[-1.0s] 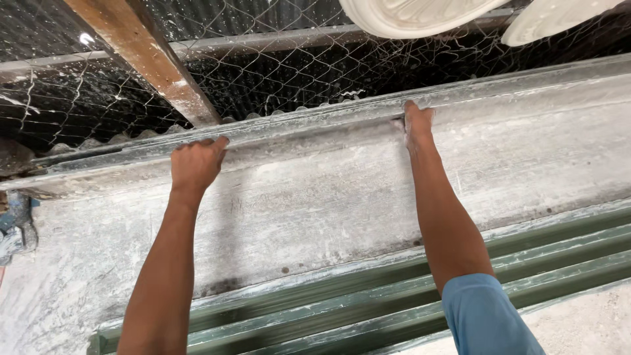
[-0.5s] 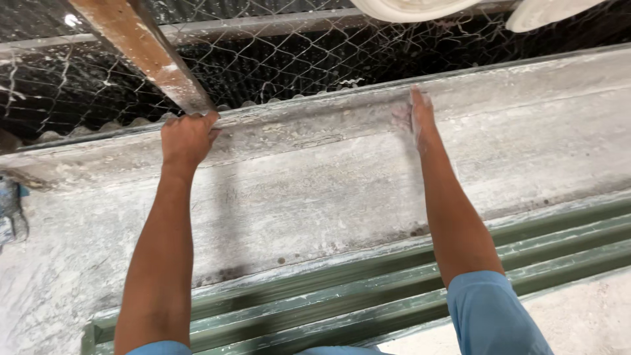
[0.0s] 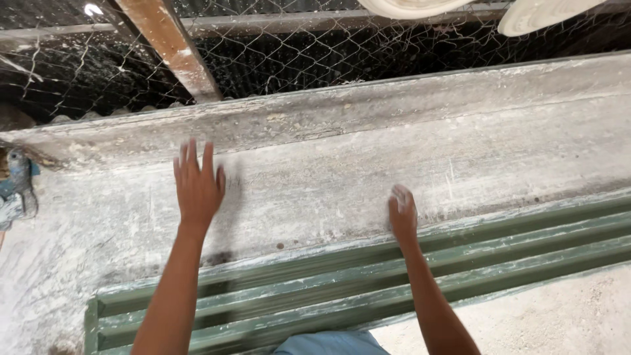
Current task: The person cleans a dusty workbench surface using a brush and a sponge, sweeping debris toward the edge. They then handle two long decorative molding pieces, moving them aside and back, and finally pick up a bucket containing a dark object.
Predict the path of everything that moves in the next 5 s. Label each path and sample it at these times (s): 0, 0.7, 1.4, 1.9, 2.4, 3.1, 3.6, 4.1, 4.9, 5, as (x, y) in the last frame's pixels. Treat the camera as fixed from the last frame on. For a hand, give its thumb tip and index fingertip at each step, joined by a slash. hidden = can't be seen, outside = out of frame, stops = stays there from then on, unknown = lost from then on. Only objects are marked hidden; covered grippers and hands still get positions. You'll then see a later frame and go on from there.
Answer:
long green ribbed mold: (370, 286) (370, 286) (343, 305) (296, 334) (237, 353) outside stops
small black plaster-crusted container: hidden hidden hidden hidden hidden hidden outside outside (70, 289) (83, 282)
left hand: (220, 166)/(208, 141) (149, 281)/(134, 280) (127, 317)/(111, 328) (124, 310)/(113, 314) (134, 308)/(120, 306) outside outside outside outside outside
right hand: (392, 195)/(398, 184) (391, 302)/(423, 310) (381, 289)/(407, 301) (384, 285)/(400, 283) (386, 287)/(396, 283) (46, 337)/(58, 334) outside/(10, 309) outside outside/(12, 338) (3, 348)/(36, 322)

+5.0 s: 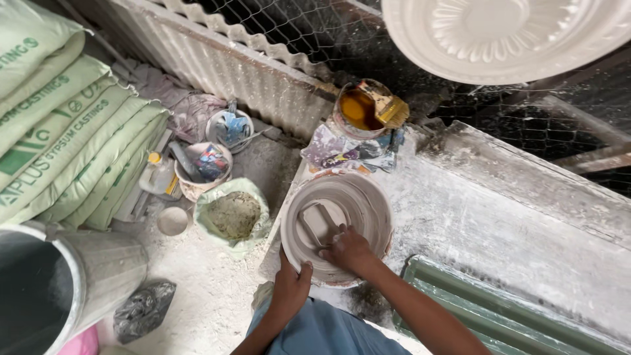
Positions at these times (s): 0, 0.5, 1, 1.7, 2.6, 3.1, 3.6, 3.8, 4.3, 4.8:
small black plaster-crusted container: (319, 224) (323, 217) (330, 218) (330, 222) (328, 205) (333, 222) (329, 208) (335, 214) (337, 215) (337, 208)
left hand: (308, 265)/(285, 241) (305, 266)/(284, 248) (336, 213)/(322, 201) (331, 211)/(314, 198) (349, 225)/(316, 198) (335, 214)/(327, 200) (335, 214)/(312, 187) (350, 233)/(323, 191) (336, 219)/(333, 198) (334, 215)/(331, 206)
right hand: (319, 254)/(332, 246) (344, 234)/(351, 211) (364, 204)/(347, 195) (357, 210)/(335, 211) (357, 210)/(332, 225) (341, 231)/(344, 202) (338, 238)/(359, 201) (345, 226)/(362, 200) (346, 228)/(359, 204) (356, 220)/(361, 204)

